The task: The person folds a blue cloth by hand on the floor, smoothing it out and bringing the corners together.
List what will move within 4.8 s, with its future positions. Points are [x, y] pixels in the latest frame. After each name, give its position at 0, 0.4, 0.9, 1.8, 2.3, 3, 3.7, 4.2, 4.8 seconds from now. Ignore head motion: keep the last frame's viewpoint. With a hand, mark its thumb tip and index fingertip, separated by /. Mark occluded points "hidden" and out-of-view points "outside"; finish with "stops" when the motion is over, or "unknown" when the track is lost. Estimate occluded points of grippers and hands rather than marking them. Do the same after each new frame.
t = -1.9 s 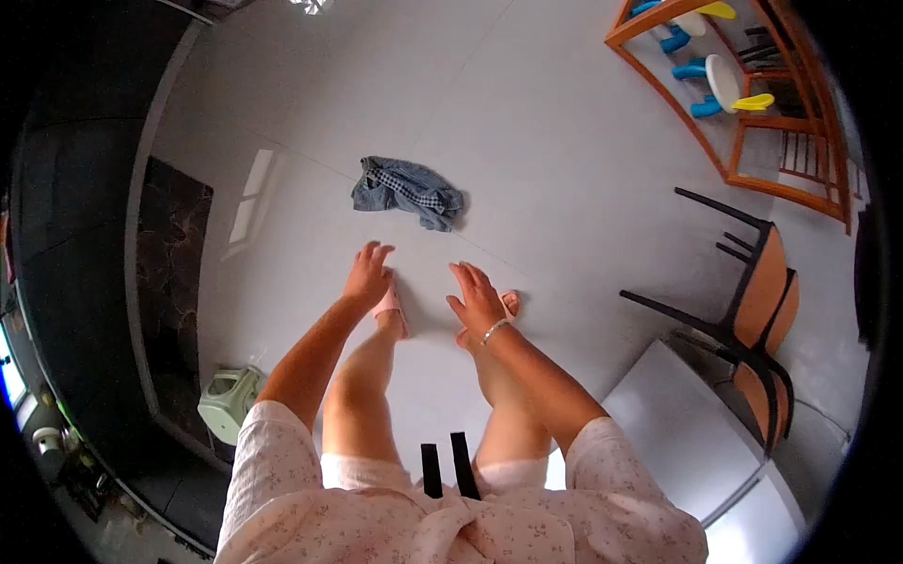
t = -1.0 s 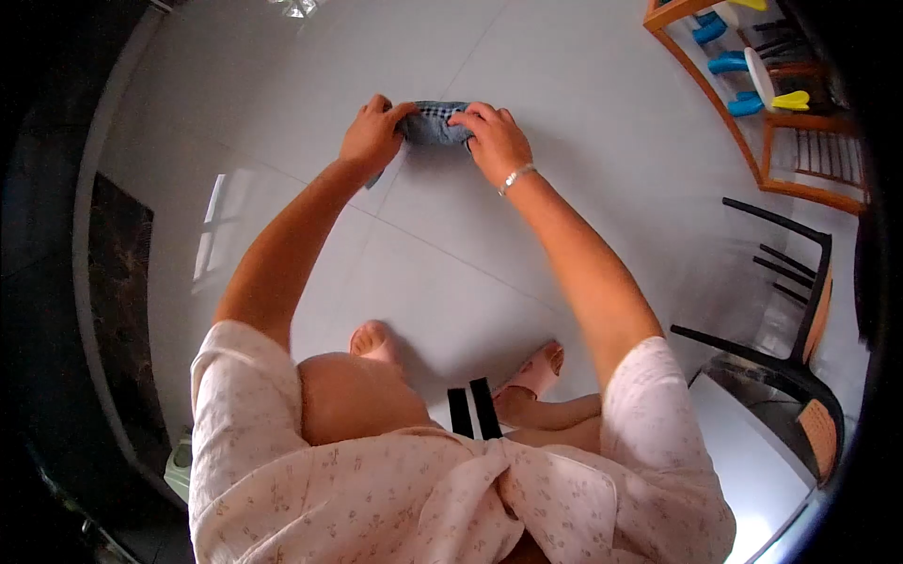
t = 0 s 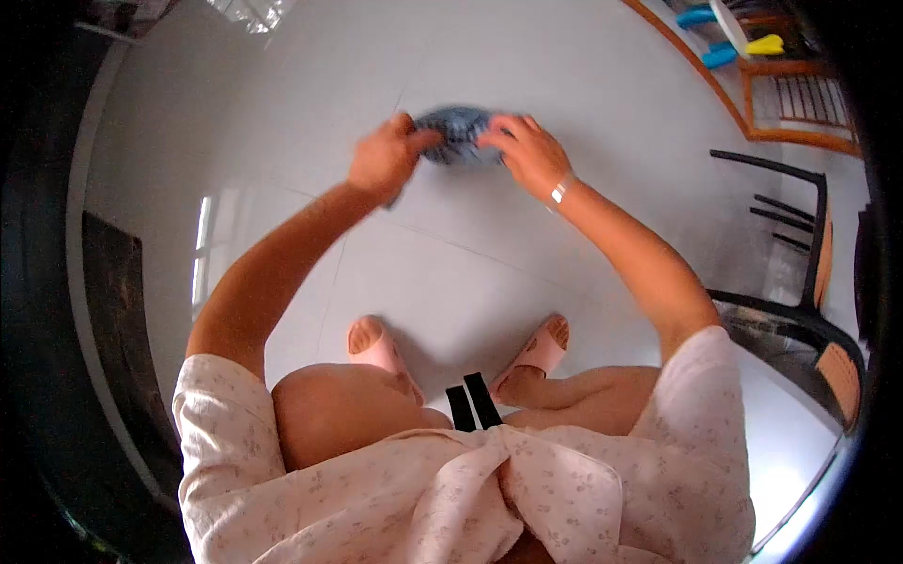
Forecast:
blue cloth with checkered trim: [454, 135] [579, 264] [491, 210] [621, 236] [533, 172] [645, 227] [503, 146] [542, 183] [447, 218]
left hand: [435, 188]/[455, 179] [543, 312]/[565, 291] [461, 259]/[479, 228] [576, 289]/[594, 253] [531, 218]/[505, 202] [607, 251]/[611, 235] [480, 218]/[468, 202] [464, 241]/[469, 228] [411, 277]/[432, 240]
right hand: [532, 185]/[509, 179] [590, 287]/[600, 264] [467, 176]/[455, 163] [610, 204]/[636, 190] [520, 146]/[515, 124] [643, 203]/[666, 208] [480, 122]/[475, 99] [569, 204]/[567, 160] [506, 222]/[464, 233]

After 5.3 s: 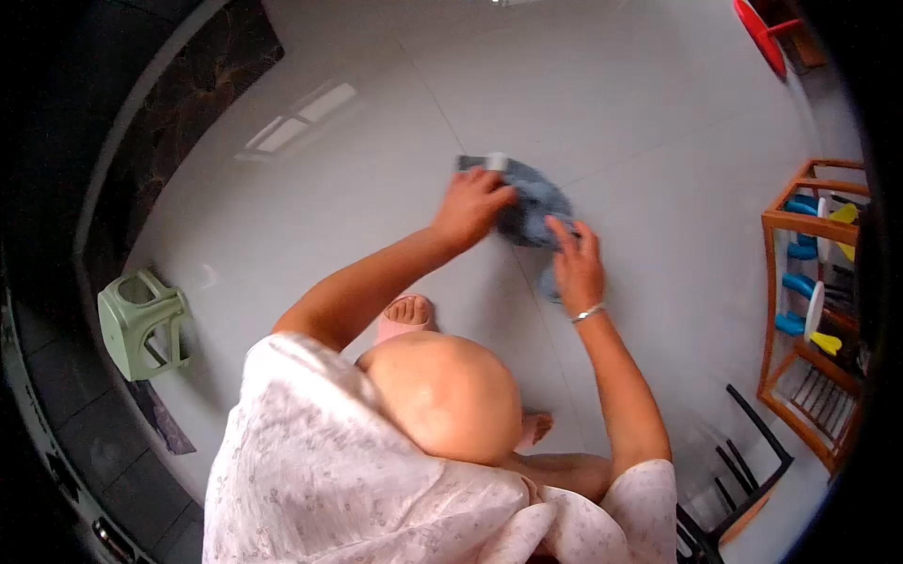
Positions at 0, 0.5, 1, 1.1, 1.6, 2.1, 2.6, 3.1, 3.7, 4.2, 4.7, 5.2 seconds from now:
blue cloth with checkered trim: [529, 204] [403, 236] [506, 185] [456, 180] [332, 268] [439, 120] [352, 188] [339, 99] [497, 176] [523, 179] [629, 139] [594, 245]
left hand: [493, 206]/[507, 197] [399, 227]/[354, 200] [501, 160]/[508, 132] [443, 171]/[442, 140] [307, 260]/[279, 262] [456, 104]/[445, 72] [330, 180]/[315, 156] [331, 71]/[320, 57] [513, 158]/[515, 127] [509, 180]/[533, 149] [630, 143]/[619, 106] [577, 255]/[572, 226]
right hand: [563, 252]/[552, 220] [428, 276]/[402, 258] [523, 228]/[508, 194] [478, 232]/[453, 208] [370, 295]/[342, 285] [457, 176]/[443, 147] [396, 240]/[364, 218] [366, 148]/[347, 123] [487, 265]/[491, 230] [514, 242]/[512, 220] [669, 193]/[659, 175] [623, 271]/[615, 262]

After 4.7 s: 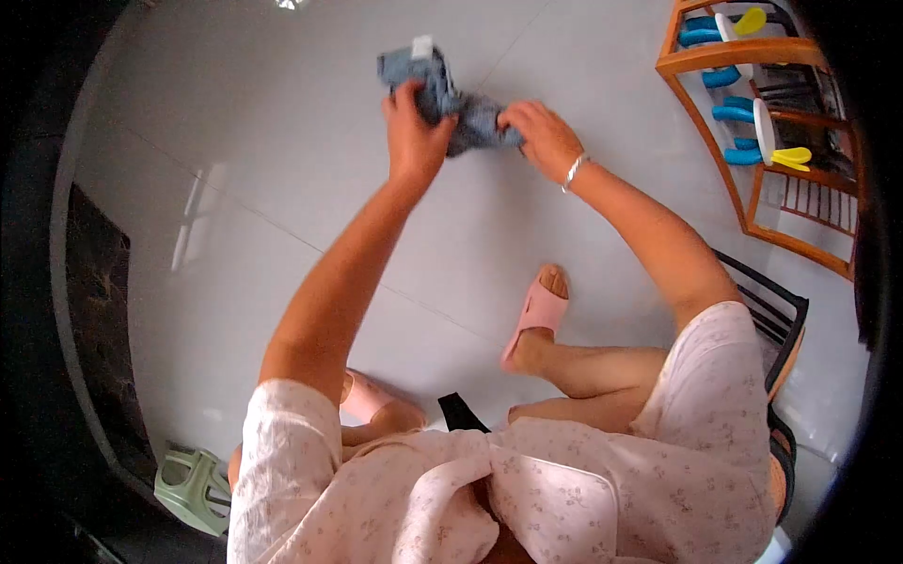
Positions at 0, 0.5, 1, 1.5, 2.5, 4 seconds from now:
blue cloth with checkered trim: [451, 109] [484, 224] [465, 85] [564, 168] [612, 173] [492, 95]
left hand: [453, 116]/[417, 83] [471, 245]/[450, 223] [450, 96]/[414, 88] [548, 220]/[530, 176] [597, 206]/[593, 177] [491, 132]/[492, 126]
right hand: [531, 132]/[509, 122] [531, 226]/[515, 225] [526, 82]/[507, 74] [558, 160]/[592, 143] [633, 144]/[643, 130] [500, 102]/[512, 80]

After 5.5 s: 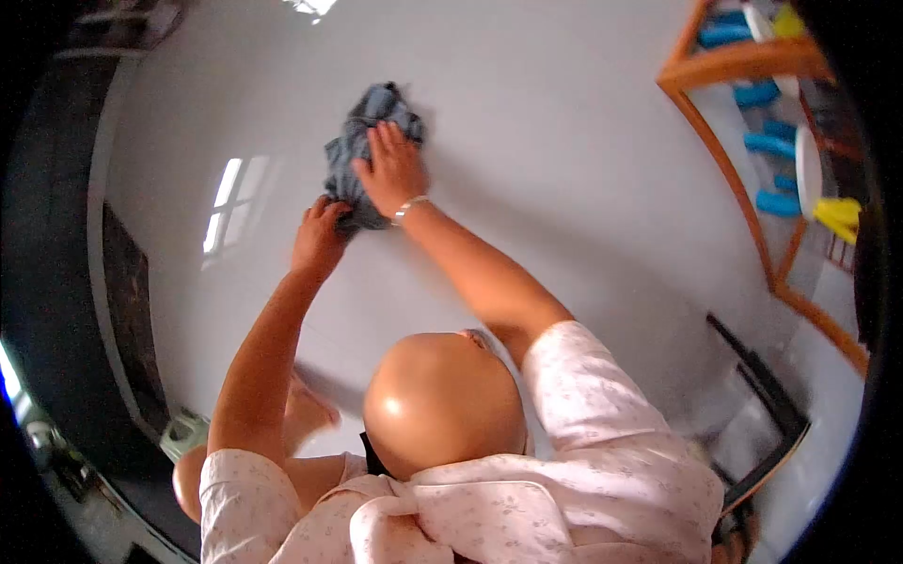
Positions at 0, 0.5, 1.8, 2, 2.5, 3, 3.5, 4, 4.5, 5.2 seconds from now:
blue cloth with checkered trim: [367, 158] [357, 168] [246, 144] [210, 242] [215, 214] [188, 205] [179, 183] [259, 145] [284, 179] [323, 93]
left hand: [344, 231]/[346, 209] [348, 201]/[330, 176] [227, 161]/[232, 142] [198, 265]/[198, 249] [227, 214]/[204, 200] [194, 214]/[172, 203] [184, 179]/[166, 172] [254, 164]/[247, 130] [271, 213]/[274, 178] [305, 145]/[298, 107]
right hand: [356, 161]/[375, 129] [387, 151]/[359, 136] [290, 158]/[277, 134] [243, 263]/[221, 243] [253, 245]/[245, 232] [216, 232]/[199, 224] [200, 215]/[195, 202] [295, 199]/[274, 177] [314, 225]/[292, 220] [363, 115]/[335, 120]

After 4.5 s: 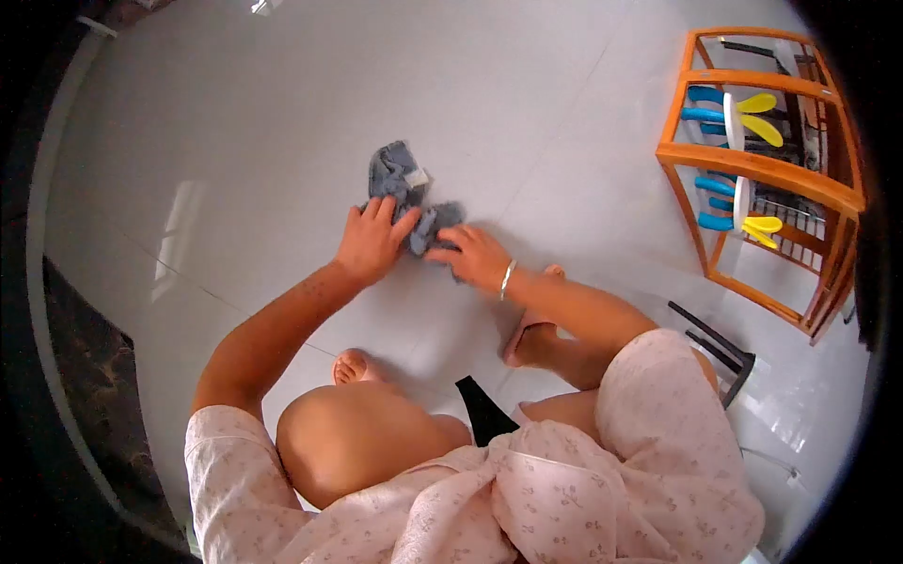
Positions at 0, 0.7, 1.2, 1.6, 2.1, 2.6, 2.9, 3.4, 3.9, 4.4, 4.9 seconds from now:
blue cloth with checkered trim: [418, 211] [504, 138] [489, 87] [416, 160] [503, 63] [538, 172] [519, 81] [568, 169] [544, 142] [567, 156] [536, 153]
left hand: [398, 249]/[415, 212] [486, 186]/[482, 146] [473, 102]/[474, 74] [384, 201]/[385, 160] [492, 108]/[484, 73] [522, 186]/[512, 156] [507, 108]/[482, 85] [564, 214]/[558, 192] [524, 195]/[522, 172] [565, 219]/[555, 192] [512, 144]/[492, 123]
right hand: [455, 262]/[429, 258] [538, 171]/[518, 170] [526, 105]/[502, 96] [455, 195]/[439, 190] [546, 111]/[534, 103] [562, 163]/[551, 154] [555, 81]/[546, 76] [596, 207]/[589, 195] [532, 134]/[547, 107] [599, 158]/[599, 155] [557, 109]/[561, 95]

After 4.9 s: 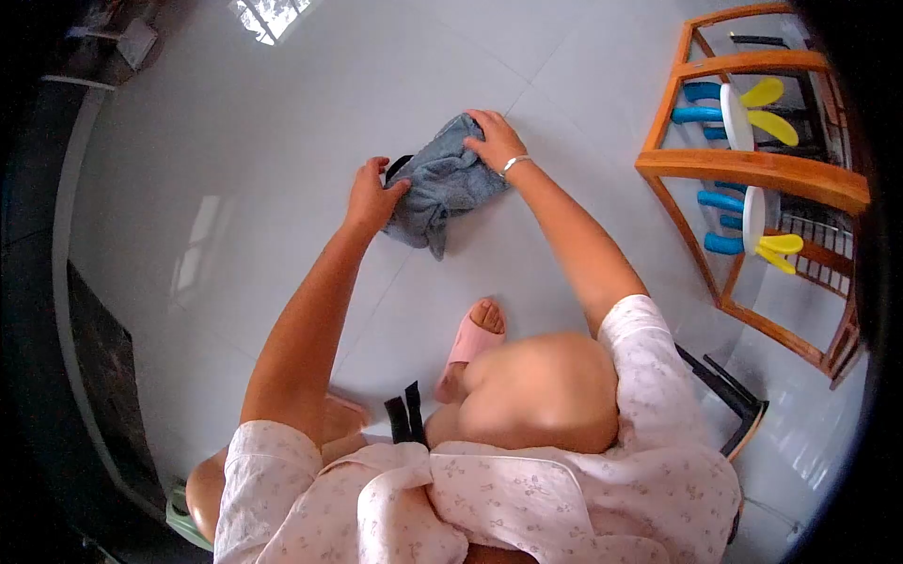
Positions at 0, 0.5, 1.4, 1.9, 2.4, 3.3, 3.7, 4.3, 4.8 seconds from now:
blue cloth with checkered trim: [439, 183] [480, 215] [454, 235] [458, 250] [479, 250] [409, 196] [406, 205] [397, 107] [405, 62]
left hand: [404, 178]/[385, 159] [446, 254]/[444, 232] [401, 240]/[410, 220] [406, 267]/[410, 231] [395, 235]/[401, 214] [349, 226]/[359, 212] [384, 268]/[402, 236] [377, 137]/[386, 108] [374, 110]/[389, 78]
right hand: [463, 131]/[470, 114] [531, 213]/[537, 193] [523, 250]/[514, 237] [519, 250]/[505, 235] [526, 255]/[524, 239] [514, 223]/[506, 214] [477, 262]/[469, 239] [423, 143]/[410, 113] [426, 97]/[415, 69]

